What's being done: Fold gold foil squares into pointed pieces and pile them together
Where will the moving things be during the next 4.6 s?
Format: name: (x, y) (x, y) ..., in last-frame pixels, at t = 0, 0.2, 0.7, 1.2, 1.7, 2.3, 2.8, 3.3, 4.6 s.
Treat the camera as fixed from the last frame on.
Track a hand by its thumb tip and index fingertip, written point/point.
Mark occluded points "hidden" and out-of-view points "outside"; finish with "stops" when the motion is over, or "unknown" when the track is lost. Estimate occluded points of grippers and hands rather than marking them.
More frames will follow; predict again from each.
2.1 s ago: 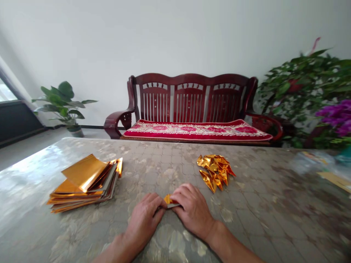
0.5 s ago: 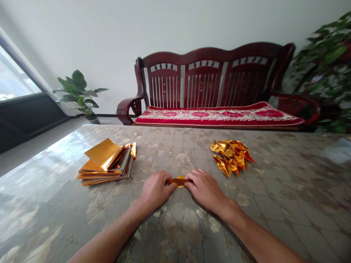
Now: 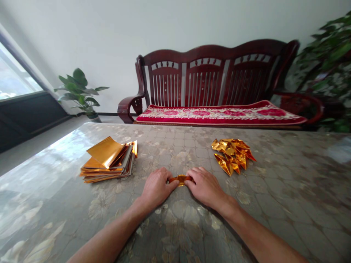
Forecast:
left hand: (175, 180)/(171, 185) (176, 180)/(170, 186) (176, 181)/(171, 186) (176, 181)/(170, 185) (175, 181)/(170, 186) (171, 181)/(168, 186) (171, 180)/(168, 185) (178, 186)/(181, 182) (171, 198)/(177, 192)
right hand: (187, 180)/(189, 182) (188, 180)/(189, 182) (189, 180)/(186, 176) (188, 179)/(187, 175) (188, 179)/(187, 174) (188, 179)/(187, 175) (188, 179)/(187, 174) (189, 178)/(187, 171) (191, 177)/(189, 170)

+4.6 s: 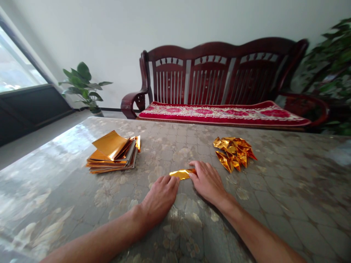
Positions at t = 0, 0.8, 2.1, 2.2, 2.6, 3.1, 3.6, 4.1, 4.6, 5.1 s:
folded gold foil piece: (182, 175) (183, 172) (187, 172) (187, 173) (187, 173) (189, 177) (191, 175) (189, 176) (190, 175) (194, 178)
left hand: (173, 191)/(179, 185) (173, 181)/(177, 180) (179, 172)/(181, 175) (180, 173)/(181, 177) (186, 172)/(188, 177) (189, 170)/(188, 179) (189, 167)/(190, 175) (190, 164)/(191, 174) (189, 164)/(192, 170) (188, 162)/(191, 166)
right hand: (193, 172)/(190, 165) (189, 174)/(188, 174) (193, 171)/(190, 167) (192, 172)/(190, 167) (190, 171)/(190, 172) (193, 165)/(194, 166) (196, 165)/(195, 165) (196, 166)/(189, 162) (197, 165)/(191, 165) (196, 164)/(195, 170)

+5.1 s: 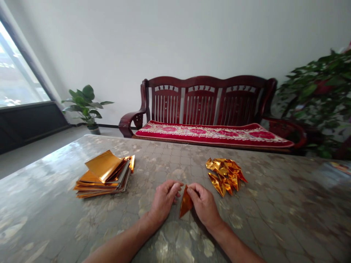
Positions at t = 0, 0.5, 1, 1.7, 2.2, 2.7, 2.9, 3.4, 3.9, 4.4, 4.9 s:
folded gold foil piece: (185, 202) (181, 209) (187, 209) (183, 186) (185, 186) (183, 187) (183, 187) (185, 186) (182, 187) (184, 188) (187, 188)
left hand: (179, 185)/(183, 189) (181, 190)/(178, 195) (186, 191)/(187, 190) (174, 177)/(172, 182) (179, 180)/(178, 186) (181, 181)/(178, 185) (183, 184)/(179, 185) (183, 183)/(181, 186) (180, 181)/(179, 184) (182, 183)/(180, 185) (184, 188)/(184, 189)
right hand: (188, 187)/(187, 194) (184, 194)/(187, 204) (185, 194)/(181, 203) (189, 188)/(186, 185) (192, 188)/(189, 186) (190, 189)/(187, 190) (191, 188)/(188, 191) (191, 186)/(190, 183) (189, 189)/(188, 190) (188, 190)/(189, 184) (190, 186)/(194, 178)

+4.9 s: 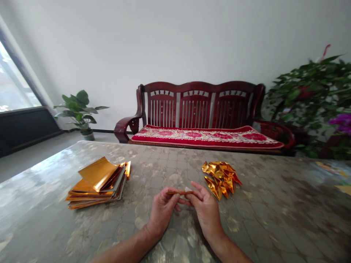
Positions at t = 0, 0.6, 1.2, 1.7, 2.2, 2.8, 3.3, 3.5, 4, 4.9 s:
folded gold foil piece: (183, 193) (180, 192) (176, 193) (176, 194) (176, 193) (175, 194) (176, 196) (177, 194) (175, 195) (174, 195)
left hand: (180, 193)/(181, 195) (181, 192)/(180, 192) (182, 196)/(179, 194) (182, 198)/(177, 193) (181, 199)/(177, 190) (180, 201)/(174, 187) (171, 193)/(172, 197) (174, 190)/(174, 196) (170, 185)/(169, 189) (172, 190)/(169, 191)
right hand: (187, 191)/(190, 182) (188, 194)/(187, 183) (188, 193)/(188, 182) (186, 197)/(184, 197) (184, 198)/(185, 204) (182, 197)/(185, 205) (182, 197)/(183, 203) (183, 195)/(183, 200) (183, 197)/(180, 203) (181, 195)/(177, 198)

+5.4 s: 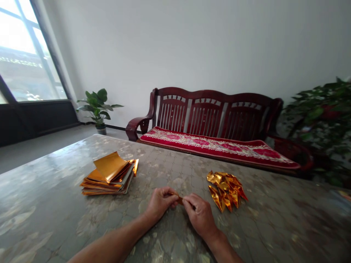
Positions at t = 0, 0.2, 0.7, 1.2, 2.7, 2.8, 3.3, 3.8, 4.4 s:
left hand: (179, 196)/(177, 197) (180, 198)/(179, 200) (177, 194)/(178, 198) (177, 196)/(178, 190) (175, 198)/(178, 201) (174, 197)/(177, 201) (175, 200)/(179, 202) stops
right hand: (185, 198)/(181, 203) (183, 199)/(180, 204) (189, 201)/(183, 198) (192, 203)/(184, 199) (193, 202)/(186, 201) (193, 202)/(187, 201) (195, 201)/(189, 198) (196, 203)/(189, 200) (191, 206)/(186, 205)

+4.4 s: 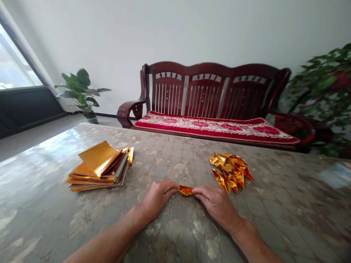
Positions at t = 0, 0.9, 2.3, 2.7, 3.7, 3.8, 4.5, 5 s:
left hand: (177, 189)/(181, 191) (177, 190)/(181, 192) (181, 193)/(184, 194) (182, 193)/(187, 194) (184, 194)/(189, 196) (186, 195)/(189, 198) (185, 193)/(189, 196) (184, 189)/(186, 188)
right hand: (196, 193)/(190, 193) (194, 195)/(189, 192) (192, 195)/(186, 193) (191, 197)/(186, 195) (192, 194)/(187, 194) (192, 194)/(186, 195) (193, 194)/(187, 195) (195, 191)/(192, 182)

